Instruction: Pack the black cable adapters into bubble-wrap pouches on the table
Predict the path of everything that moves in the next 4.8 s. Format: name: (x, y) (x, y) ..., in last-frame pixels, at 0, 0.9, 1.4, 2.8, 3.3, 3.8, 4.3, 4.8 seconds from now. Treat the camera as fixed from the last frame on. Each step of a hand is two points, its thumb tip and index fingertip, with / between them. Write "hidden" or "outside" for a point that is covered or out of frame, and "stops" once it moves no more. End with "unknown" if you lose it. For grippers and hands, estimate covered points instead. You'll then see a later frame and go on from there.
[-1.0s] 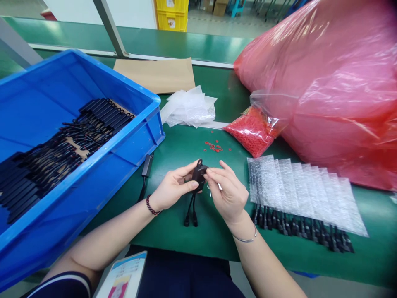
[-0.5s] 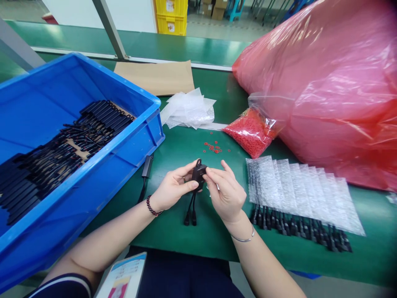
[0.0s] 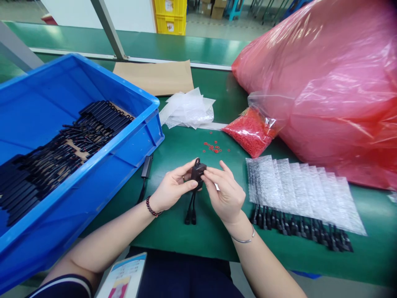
black cable adapter: (198, 175) (199, 176) (199, 176) (200, 179) (198, 178) (193, 174) (193, 173) (195, 190)
clear protective film: hidden hidden hidden (205, 176) (228, 179) (220, 183) hidden hidden
left hand: (197, 185)/(197, 160) (198, 185)/(198, 161) (198, 186)/(197, 161) (199, 185)/(199, 162) (197, 180)/(198, 159) (193, 177)/(193, 155) (193, 177)/(193, 155) (192, 196)/(202, 174)
right hand: (206, 180)/(204, 175) (209, 179)/(206, 172) (208, 180)/(205, 175) (212, 179)/(206, 173) (235, 177)/(231, 172) (227, 183)/(225, 181) (216, 200)/(221, 180) (198, 116)/(208, 113)

